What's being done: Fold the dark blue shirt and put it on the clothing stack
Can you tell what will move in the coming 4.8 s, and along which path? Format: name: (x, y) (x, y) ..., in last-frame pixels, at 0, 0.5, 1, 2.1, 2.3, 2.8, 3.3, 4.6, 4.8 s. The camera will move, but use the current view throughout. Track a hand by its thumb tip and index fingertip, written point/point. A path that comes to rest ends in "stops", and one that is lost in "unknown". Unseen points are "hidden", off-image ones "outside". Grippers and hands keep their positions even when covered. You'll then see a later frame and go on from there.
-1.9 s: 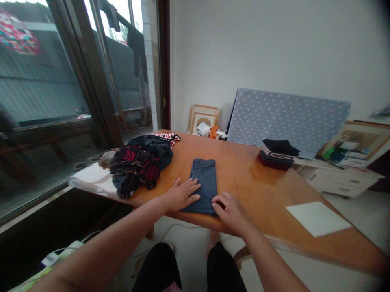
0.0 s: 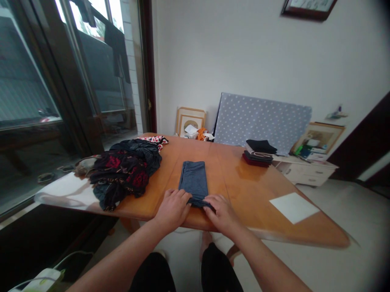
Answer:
left hand: (188, 206)/(192, 201) (177, 209)/(189, 194) (182, 212)/(187, 208) (184, 176)/(183, 175) (191, 187)/(196, 187) (189, 189)/(195, 185) (195, 193)/(195, 184) (189, 190)/(190, 188) (190, 178)/(191, 179)
right hand: (206, 210)/(202, 202) (209, 202)/(206, 198) (210, 209)/(206, 207) (203, 179)/(206, 187) (204, 178)/(204, 186) (207, 180)/(206, 183) (206, 202)/(201, 189) (208, 192)/(205, 191) (207, 183)/(206, 184)

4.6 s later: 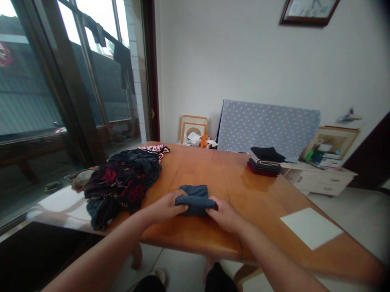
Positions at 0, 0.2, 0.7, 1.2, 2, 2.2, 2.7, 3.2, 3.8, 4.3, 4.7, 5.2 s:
dark blue shirt: (195, 202) (193, 198) (193, 195) (194, 194) (194, 193) (200, 193) (200, 194) (198, 196) (194, 195) (197, 192) (205, 191) (197, 195)
left hand: (188, 207)/(189, 204) (188, 192)/(190, 193) (188, 182)/(188, 186) unknown
right hand: (208, 209)/(205, 207) (208, 198)/(206, 198) (206, 191)/(207, 185) (207, 189)/(209, 185) (219, 186)/(217, 182) (221, 184)/(219, 182) (220, 182)/(215, 178) (208, 191)/(203, 184) (215, 182)/(210, 181) (220, 176)/(215, 176) (226, 175)/(221, 179) (215, 185)/(213, 187)

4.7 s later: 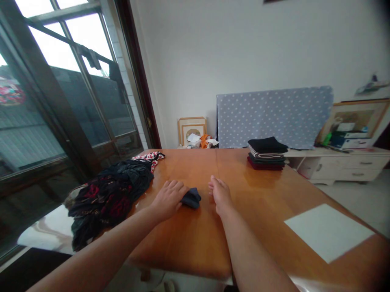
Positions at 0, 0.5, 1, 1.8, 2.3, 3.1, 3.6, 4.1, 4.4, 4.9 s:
dark blue shirt: (190, 198) (181, 203) (184, 204) (184, 204) (183, 203) (181, 209) (186, 213) (189, 214) stops
left hand: (182, 200)/(189, 191) (166, 201)/(169, 195) (174, 212)/(178, 201) (178, 222)/(179, 211) (178, 211)/(182, 206) (179, 198)/(179, 194) (180, 195)/(175, 204) (182, 204)/(187, 196) (183, 207)/(186, 198) (141, 193)/(157, 187)
right hand: (213, 177)/(210, 182) (203, 189)/(202, 192) (195, 199)/(194, 195) (201, 193)/(197, 193) (186, 220)/(182, 197) (190, 202)/(187, 198) (193, 194)/(193, 196) (192, 198)/(189, 193) (194, 199)/(191, 194) (201, 193)/(201, 188)

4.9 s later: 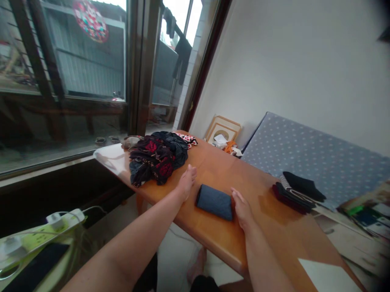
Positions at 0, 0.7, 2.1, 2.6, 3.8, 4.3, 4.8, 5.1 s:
left hand: (190, 166)/(198, 168) (194, 178)/(195, 180) (201, 196)/(202, 190) (199, 197)/(202, 195) (198, 191)/(199, 193) (222, 190)/(216, 193) (216, 187)/(209, 190) (216, 187)/(210, 189)
right hand: (234, 192)/(230, 188) (229, 192)/(230, 189) (215, 194)/(216, 188) (206, 194)/(203, 188) (255, 210)/(249, 206) (245, 212)/(238, 213) (241, 198)/(238, 197) (233, 190)/(233, 192)

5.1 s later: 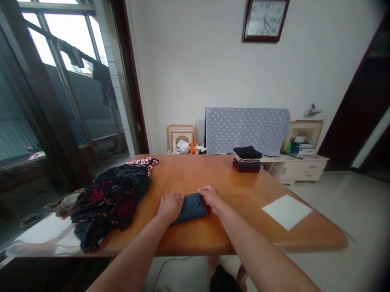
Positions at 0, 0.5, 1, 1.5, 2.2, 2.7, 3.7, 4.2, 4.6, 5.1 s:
dark blue shirt: (190, 208) (190, 209) (188, 210) (188, 210) (188, 209) (204, 203) (254, 180) (253, 175) stops
left hand: (184, 197)/(182, 201) (185, 197)/(181, 202) (189, 200)/(184, 201) (189, 206)/(185, 201) (191, 204)/(191, 199) (206, 196)/(207, 191) (224, 190)/(221, 189) stops
right hand: (200, 190)/(201, 191) (199, 196)/(200, 194) (196, 200)/(195, 202) (197, 202)/(198, 201) (196, 199)/(195, 193) (212, 190)/(204, 187) (257, 172)/(255, 172) (256, 168)/(255, 167) (257, 168)/(259, 167) (256, 171)/(255, 169)

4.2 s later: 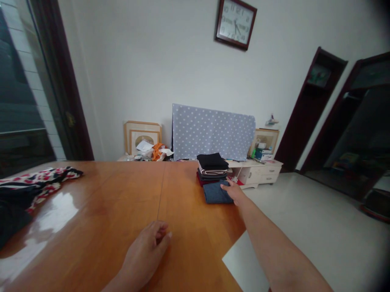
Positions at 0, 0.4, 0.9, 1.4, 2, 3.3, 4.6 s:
right hand: (221, 185)/(221, 182) (222, 184)/(225, 181) (221, 189)/(220, 185) (213, 192)/(212, 185) (206, 195)/(205, 188) unknown

